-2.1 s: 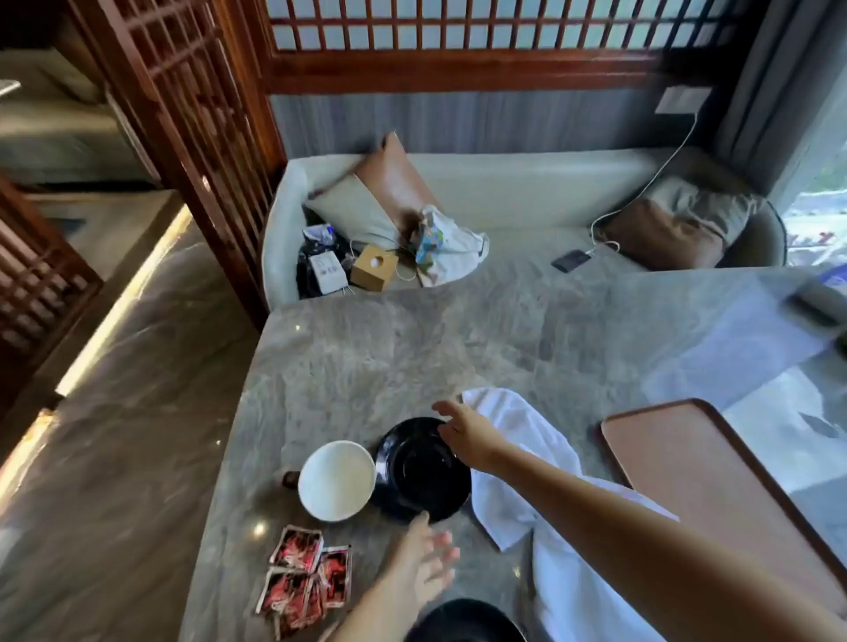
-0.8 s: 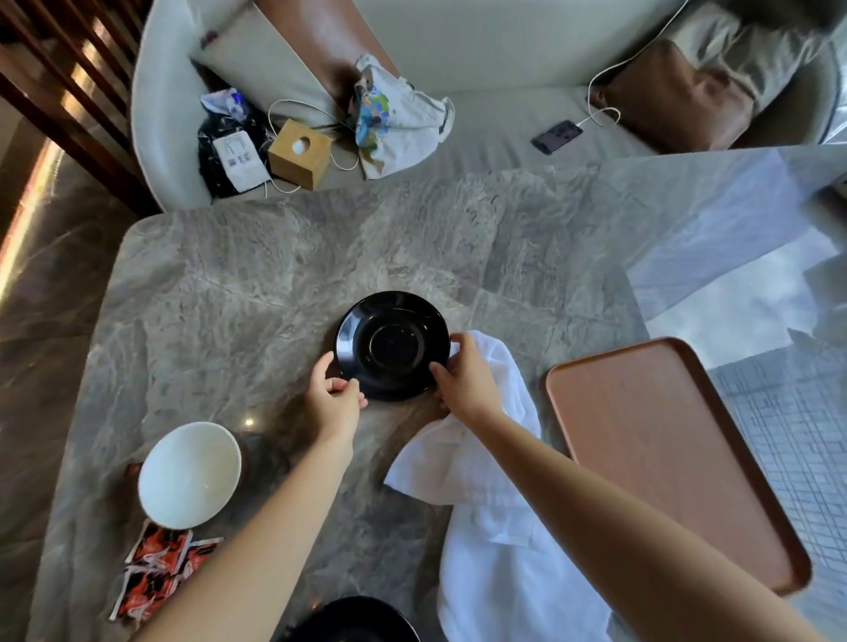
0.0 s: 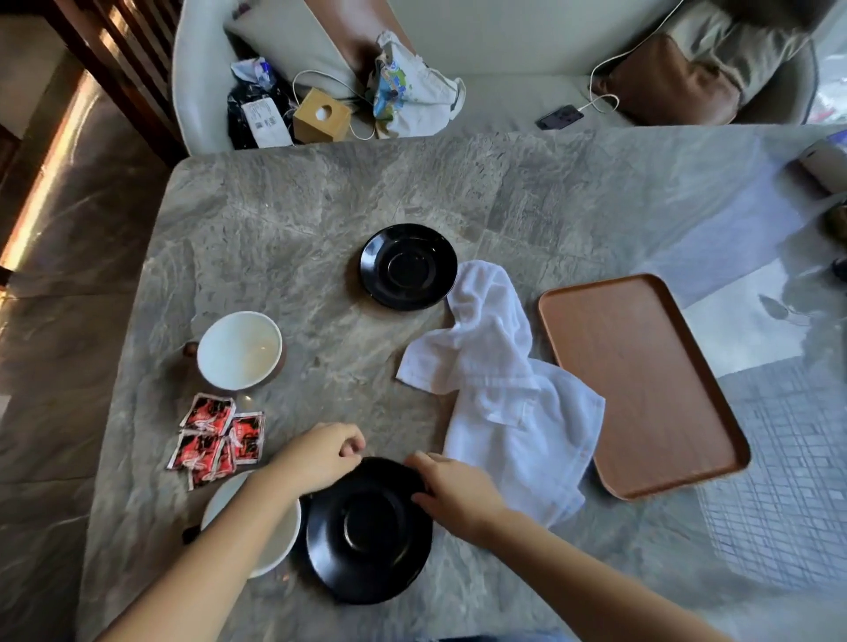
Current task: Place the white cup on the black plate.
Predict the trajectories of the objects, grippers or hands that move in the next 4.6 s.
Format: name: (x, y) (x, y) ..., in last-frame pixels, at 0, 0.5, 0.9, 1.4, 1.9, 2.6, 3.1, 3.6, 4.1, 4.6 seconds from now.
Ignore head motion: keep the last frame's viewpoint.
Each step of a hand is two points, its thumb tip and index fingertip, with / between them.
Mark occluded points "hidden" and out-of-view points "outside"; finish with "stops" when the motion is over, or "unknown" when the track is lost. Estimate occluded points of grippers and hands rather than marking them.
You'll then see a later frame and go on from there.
black saucer: (369, 529) (415, 524) (452, 514) stops
white cup with black handle: (251, 524) (251, 524) (251, 524) (251, 524) (255, 521) (324, 524) (460, 518) stops
left hand: (356, 457)/(362, 453) (381, 466)/(391, 465) (413, 462)/(421, 463) (352, 455)/(361, 437) (195, 538)/(202, 511) (266, 523)/(264, 539) (405, 503)/(399, 512) (403, 498)/(395, 515) (312, 465)/(319, 469) (178, 348)/(180, 350)
right hand: (414, 494)/(409, 466) (454, 481)/(442, 463) (488, 466)/(466, 454) (442, 444)/(437, 423) (284, 508)/(287, 469) (371, 510)/(349, 474) (492, 506)/(475, 468) (485, 488)/(473, 457) (447, 413)/(447, 412) (260, 354)/(280, 345)

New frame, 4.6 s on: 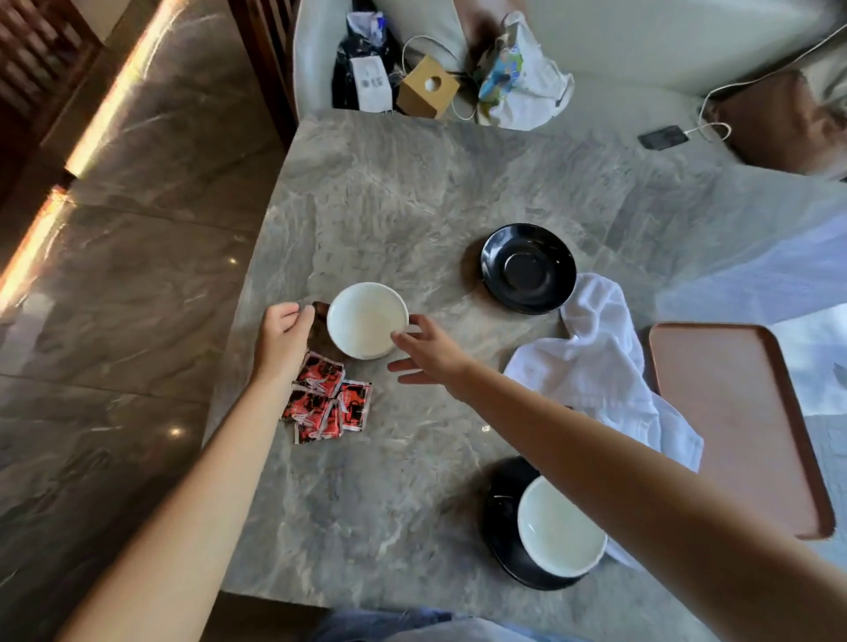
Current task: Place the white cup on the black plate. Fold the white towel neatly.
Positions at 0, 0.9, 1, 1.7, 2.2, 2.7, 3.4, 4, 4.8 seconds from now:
white cup with brown handle: (367, 320) (487, 278) (509, 267) (530, 258) (532, 257) (539, 255) stops
white towel: (585, 351) (585, 351) (585, 351) (585, 351) (585, 351) (585, 351) (585, 351) (594, 352) (550, 334)
left hand: (310, 307)/(304, 307) (437, 263)/(441, 270) (462, 254)/(464, 265) (492, 242)/(478, 261) (493, 247)/(481, 261) (476, 290)/(452, 253) (541, 416)/(548, 393) (521, 388)/(534, 374) (409, 282)/(436, 278)
right hand: (391, 330)/(399, 322) (518, 289)/(511, 281) (541, 276)/(534, 276) (565, 264)/(557, 271) (566, 255)/(558, 246) (563, 291)/(566, 272) (587, 415)/(586, 373) (648, 414)/(641, 395) (625, 302)/(635, 295)

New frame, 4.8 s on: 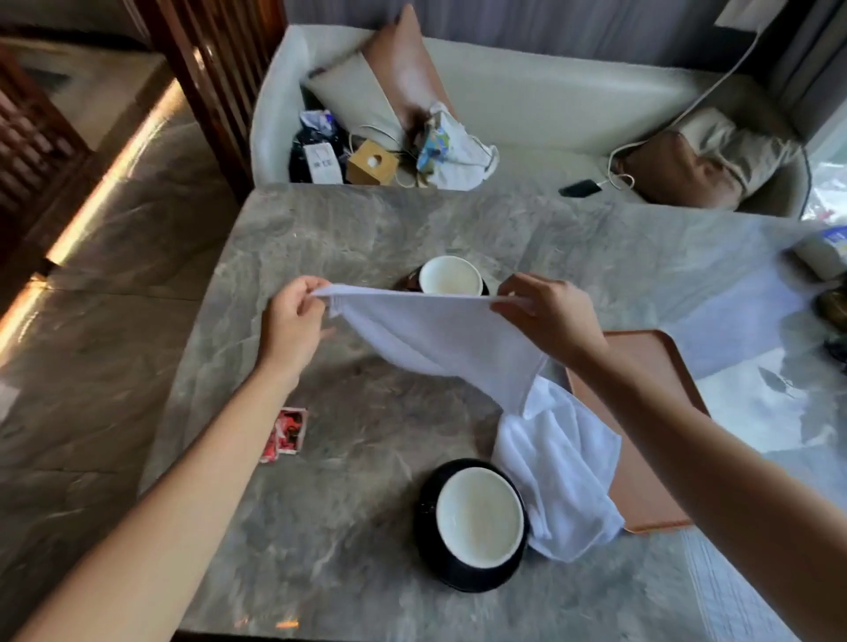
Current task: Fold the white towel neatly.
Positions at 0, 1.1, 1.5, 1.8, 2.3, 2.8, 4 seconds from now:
white towel: (443, 338) (330, 414) (328, 398) stops
left hand: (315, 302)/(332, 294) (237, 434)/(256, 441) (233, 371)/(233, 393) (244, 377)/(233, 399) (244, 372)/(229, 398) (323, 412)/(316, 382) (259, 375)/(246, 376)
right hand: (495, 303)/(504, 298) (420, 394)/(423, 408) (409, 345)/(398, 352) (414, 351)/(403, 355) (419, 352)/(411, 355) (327, 430)/(324, 383) (383, 403)/(380, 382)

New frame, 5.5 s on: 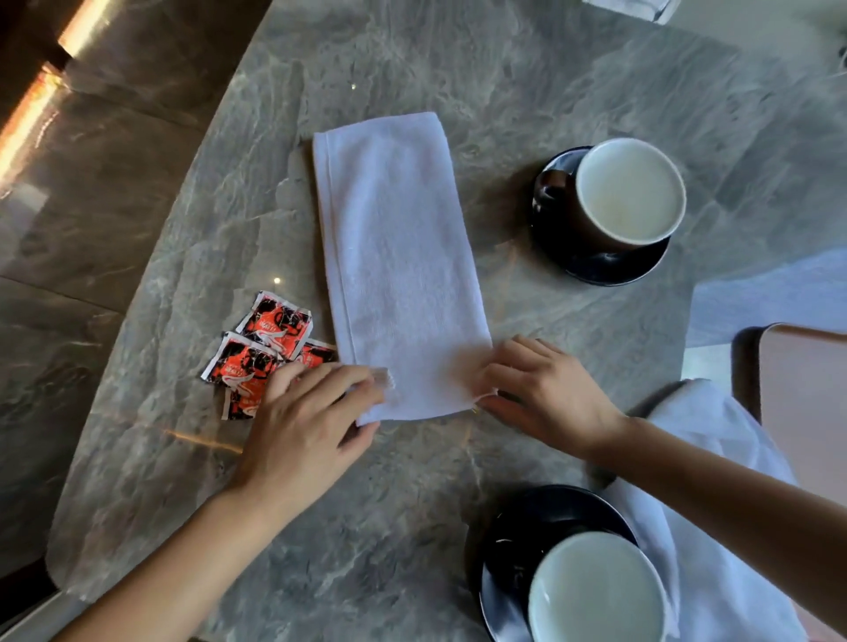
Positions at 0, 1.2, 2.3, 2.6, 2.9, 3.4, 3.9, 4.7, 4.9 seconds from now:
white towel: (401, 269) (455, 406) (457, 387) (450, 387) (450, 388) (452, 387) (451, 384) (495, 380) (501, 384)
left hand: (368, 414)/(378, 403) (389, 401)/(393, 406) (416, 358)/(418, 306) (438, 415)/(416, 340) (428, 424)/(407, 331) (429, 425)/(402, 332) (391, 466)/(397, 428) (475, 435)/(460, 441) (472, 430)/(483, 434)
right hand: (480, 396)/(487, 386) (494, 342)/(509, 383) (490, 337)/(477, 298) (422, 422)/(431, 327) (461, 414)/(474, 316) (475, 411)/(483, 316) (517, 458)/(507, 425) (562, 313)/(554, 292) (546, 308)/(540, 291)

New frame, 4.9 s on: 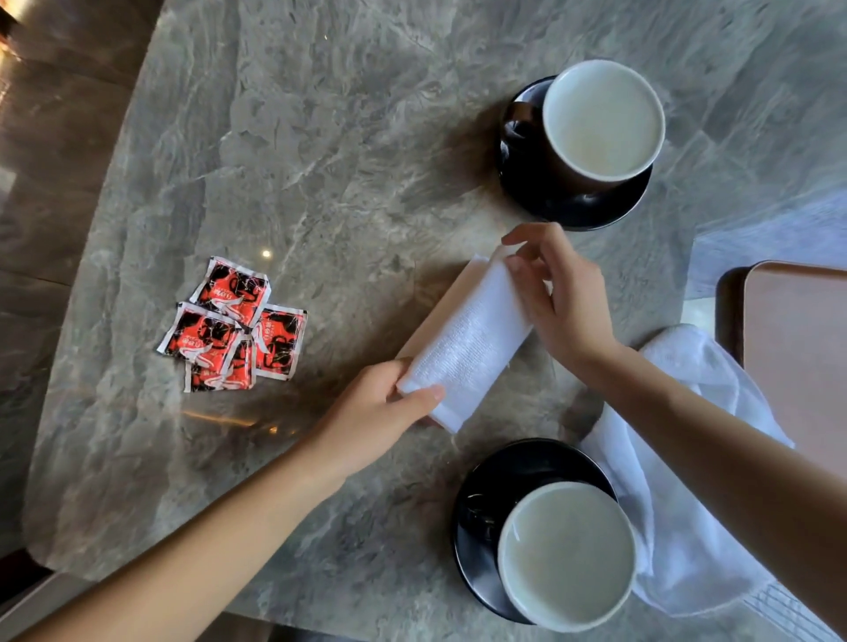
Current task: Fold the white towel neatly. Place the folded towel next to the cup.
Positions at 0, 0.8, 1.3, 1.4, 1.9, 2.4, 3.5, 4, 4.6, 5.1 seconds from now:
white towel: (470, 340) (461, 336) (456, 340) (455, 341) (455, 336) (455, 338) (589, 323) (705, 197) (667, 173) (687, 172)
left hand: (441, 389)/(452, 392) (426, 371)/(432, 308) (474, 406)/(464, 324) (472, 409)/(462, 324) (463, 444)/(462, 359) (467, 445)/(462, 362) (569, 342)/(556, 275) (692, 255)/(667, 195) (666, 326)/(662, 256) (660, 394)/(667, 382)
right hand: (515, 257)/(509, 240) (470, 254)/(483, 223) (467, 259)/(463, 226) (457, 267)/(450, 231) (458, 258)/(444, 210) (464, 256)/(446, 211) (596, 321)/(600, 286) (735, 178)/(757, 152) (697, 172)/(732, 136) (703, 279)/(704, 243)

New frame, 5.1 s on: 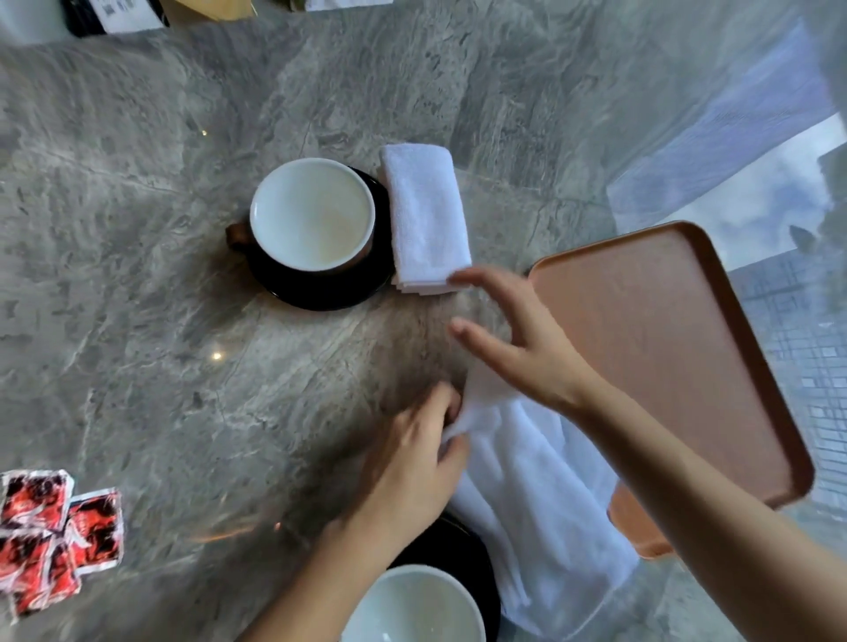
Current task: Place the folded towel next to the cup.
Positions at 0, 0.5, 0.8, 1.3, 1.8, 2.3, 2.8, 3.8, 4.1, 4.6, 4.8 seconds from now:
white towel: (536, 496) (380, 551) (11, 603) hidden (171, 563) (219, 500) (242, 472) (239, 460) (245, 461) (243, 464) (236, 466)
left hand: (463, 435)/(462, 424) (317, 537)/(308, 441) outside unknown
right hand: (450, 321)/(451, 281) (312, 495)/(259, 479) (134, 517)/(88, 503) unknown

